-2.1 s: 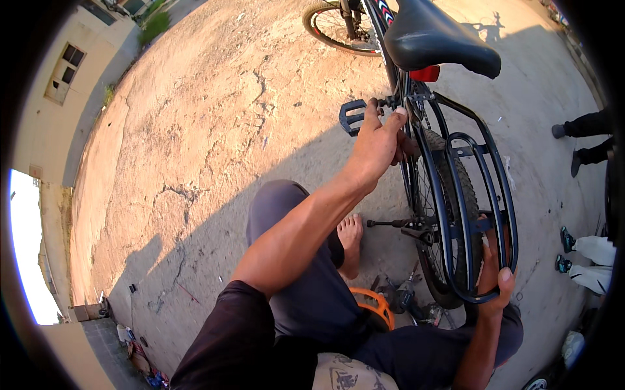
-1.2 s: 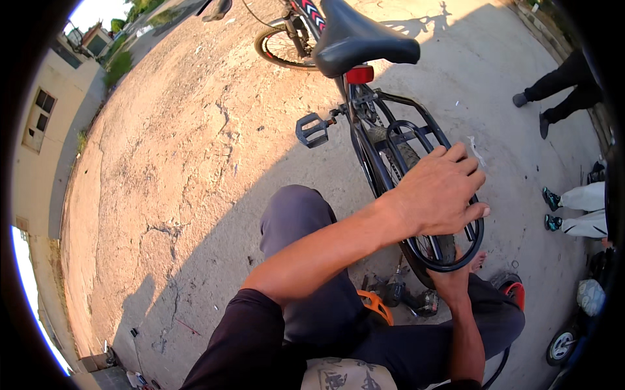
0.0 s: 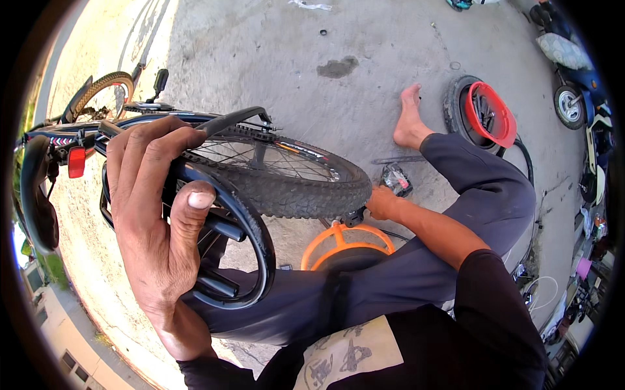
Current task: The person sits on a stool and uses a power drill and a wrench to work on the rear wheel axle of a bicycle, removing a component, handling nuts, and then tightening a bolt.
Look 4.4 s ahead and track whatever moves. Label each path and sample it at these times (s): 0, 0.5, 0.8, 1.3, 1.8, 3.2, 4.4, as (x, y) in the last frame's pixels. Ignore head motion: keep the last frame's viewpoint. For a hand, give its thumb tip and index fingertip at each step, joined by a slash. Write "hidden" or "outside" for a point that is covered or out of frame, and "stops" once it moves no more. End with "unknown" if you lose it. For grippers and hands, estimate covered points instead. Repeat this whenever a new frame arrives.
blue-grey cordless impact wrench: (383, 193) (382, 211) (367, 229) (344, 221) (361, 215) (333, 236) (384, 234)
short silver socket: hidden (342, 213) (330, 215) (309, 218) (310, 221) hidden hidden
left hand: (231, 185)/(189, 140) (347, 353)/(329, 343) (346, 250)/(337, 221) (318, 229)/(312, 216) (316, 231)/(310, 214) (328, 255)/(328, 226) (372, 262)/(380, 227)
right hand: (374, 211)/(366, 199) (392, 216)/(383, 206) (380, 246)/(372, 233) (363, 246)/(361, 231) (371, 241)/(369, 230) (500, 117)/(504, 113) (519, 103)/(512, 100)

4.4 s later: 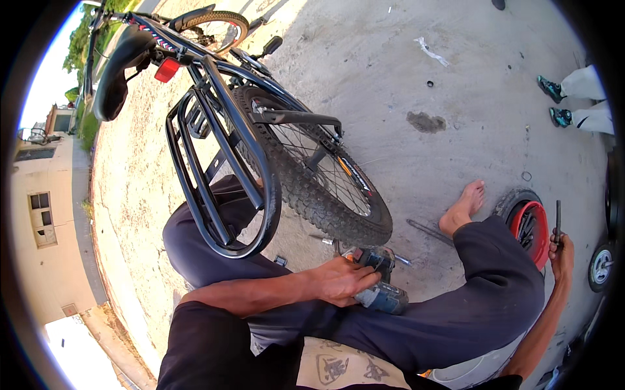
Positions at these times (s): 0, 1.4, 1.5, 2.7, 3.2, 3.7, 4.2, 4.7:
black bicycle with rear rack: (229, 97) (229, 97) (229, 97) (229, 97) (232, 76) (235, 77) (231, 84) (233, 88)
blue-grey cordless impact wrench: (379, 285) (449, 292) (449, 288) (446, 307) (505, 248) (425, 197) (404, 186) (383, 172)
long dark socket: (558, 220) (385, 302) (382, 296) (324, 336) (444, 152) (427, 160) (413, 146) (390, 134)
left hand: (353, 300)/(378, 276) (392, 291)/(402, 270) (392, 285)/(402, 263) (366, 303)/(373, 278) (290, 143)/(269, 89) (291, 152)/(272, 133) (289, 189)/(257, 149) (254, 189)/(242, 156)
right hand: (561, 238)/(556, 231) (432, 304)/(433, 268) (435, 300)/(435, 264) (438, 301)/(441, 280) (498, 239)/(485, 223) (434, 200)/(441, 184) (407, 203)/(418, 183) (349, 194)/(354, 185)

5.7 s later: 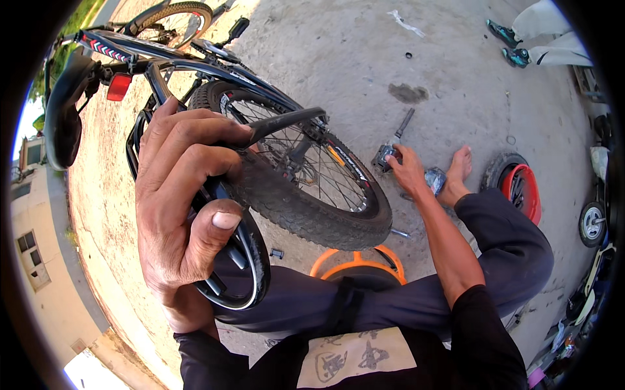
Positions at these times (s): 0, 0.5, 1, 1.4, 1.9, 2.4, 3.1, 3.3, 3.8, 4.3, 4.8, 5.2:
black bicycle with rear rack: (195, 83) (195, 82) (198, 85) (197, 81) (197, 83) (201, 84) (211, 87) (217, 87) (226, 80) (237, 81) (236, 85) (231, 80)
blue-grey cordless impact wrench: (398, 164) (397, 157) (418, 89) (411, 98) (419, 154) (422, 153) (430, 141) stops
long dark socket: (404, 123) (400, 119) (350, 94) (352, 105) (385, 127) (384, 128) (396, 118) stops
left hand: (269, 231)/(222, 172) (262, 249)/(217, 189) (246, 252)/(207, 203) (217, 193)/(207, 205) (258, 223)/(223, 187) (294, 245)/(242, 170) (253, 199)/(232, 148) (233, 179)/(227, 141) (189, 171)/(196, 142) (214, 191)/(207, 145) (211, 171)/(210, 135) (188, 165)/(193, 125)
right hand: (386, 159)/(395, 145) (398, 170)/(405, 146) (418, 103)/(417, 112) (413, 112)/(411, 122) (408, 147)/(409, 156) (405, 152)/(410, 152) (441, 139)/(448, 136) (497, 101)/(500, 105) (511, 204)/(511, 203) (504, 205)/(503, 202) (510, 217)/(510, 213) (510, 219)/(512, 217)

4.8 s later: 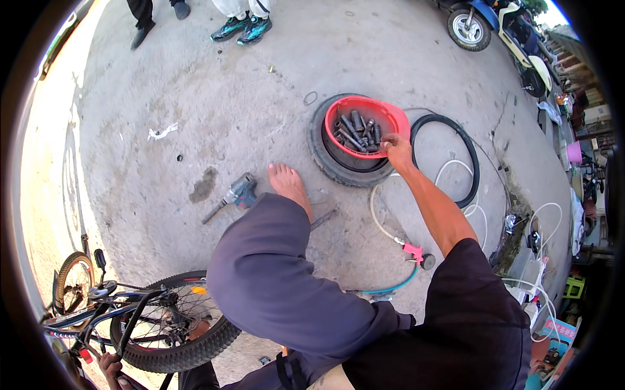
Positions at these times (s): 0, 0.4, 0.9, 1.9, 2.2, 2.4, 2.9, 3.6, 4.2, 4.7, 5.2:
black bicycle with rear rack: (117, 312) (116, 307) (108, 314) (107, 323) stops
blue-grey cordless impact wrench: (243, 192) (243, 192) (243, 192) (243, 192) (243, 192) (259, 197) (257, 203) (135, 258) (139, 222) (160, 222) (125, 206)
long dark socket: (213, 212) (213, 212) (213, 212) (213, 212) (213, 212) (213, 212) (211, 218) (83, 280) (149, 178) (260, 89) hidden
thick medium-length dark socket: hidden hidden hidden hidden (160, 316) (152, 313) (158, 331) (103, 321) (69, 285) (141, 104) (120, 220)
left hand: (119, 380)/(118, 362) (122, 378)/(115, 358) (124, 387)/(126, 381) (160, 324)/(126, 291) (167, 339)/(143, 312) (162, 334)/(140, 313) (160, 337)/(146, 323) (101, 304)/(63, 283) (72, 288)/(66, 284) (161, 112)/(167, 3) (59, 238)/(51, 230)
right hand: (386, 142)/(382, 138) (388, 142)/(388, 138) (384, 137)/(389, 136) (147, 309)/(147, 307) (161, 287)/(170, 287) (247, 181)/(263, 156) (257, 216)/(257, 211) (154, 306)/(139, 269) (117, 267)/(121, 256) (127, 242)/(145, 250) (123, 256)/(135, 251)

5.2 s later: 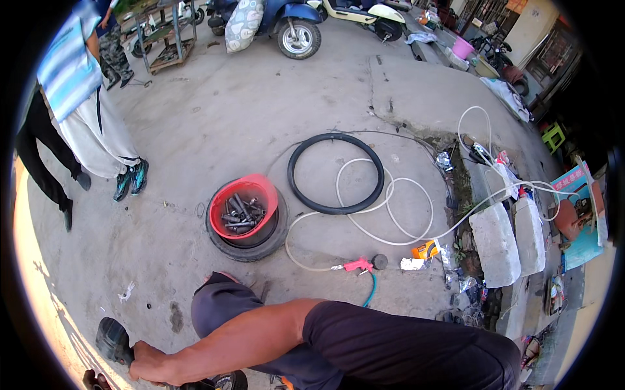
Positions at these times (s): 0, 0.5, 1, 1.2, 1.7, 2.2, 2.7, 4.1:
black bicycle with rear rack: (220, 383) (220, 383) (220, 383) (220, 383) (220, 383) (220, 383) (220, 383) outside
blue-grey cordless impact wrench: (122, 346) (133, 382) (142, 374) (146, 383) (151, 388) (128, 352) (139, 369) (151, 368)
thick medium-length dark socket: (120, 352) (144, 385) (132, 381) outside outside (117, 376) (118, 384) (130, 383)
left hand: (98, 374)/(92, 372) (150, 384)/(138, 382) (137, 380)/(133, 383) outside outside (123, 370)/(115, 373) (102, 385)/(110, 383) outside
right hand: (136, 374)/(143, 370) (135, 385)/(148, 386) (145, 381)/(156, 380) outside/(164, 386) outside/(163, 380) (131, 362)/(136, 356) (145, 379)/(146, 372) (155, 379)/(157, 370)

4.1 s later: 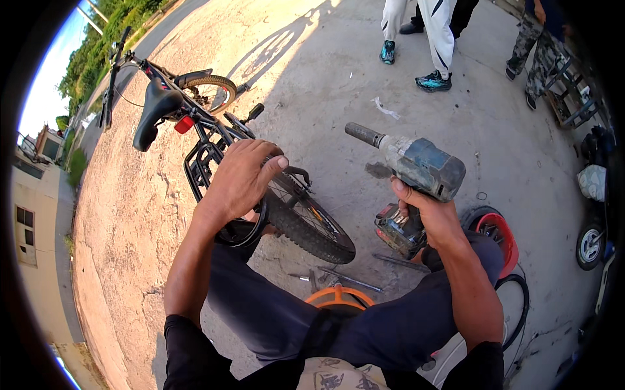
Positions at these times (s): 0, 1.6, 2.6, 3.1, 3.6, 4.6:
black bicycle with rear rack: (225, 146) (250, 146) (243, 148) (244, 149) (240, 144) (245, 142)
blue-grey cordless impact wrench: (418, 185) (360, 164) (385, 194) (386, 213) (360, 192) (360, 192)
thick medium-length dark socket: (363, 134) (327, 191) (358, 206) (357, 218) (354, 213) (345, 198)
left hand: (287, 157)/(278, 153) (264, 220)/(258, 233) (255, 247)/(239, 244) (247, 243)/(240, 243) (254, 217)/(240, 235) (268, 209)/(251, 231)
right hand: (394, 182)/(398, 182) (360, 183)/(368, 179) (376, 205)/(383, 204) (377, 221)/(382, 224) (322, 202)/(317, 186) (303, 184)/(294, 171)

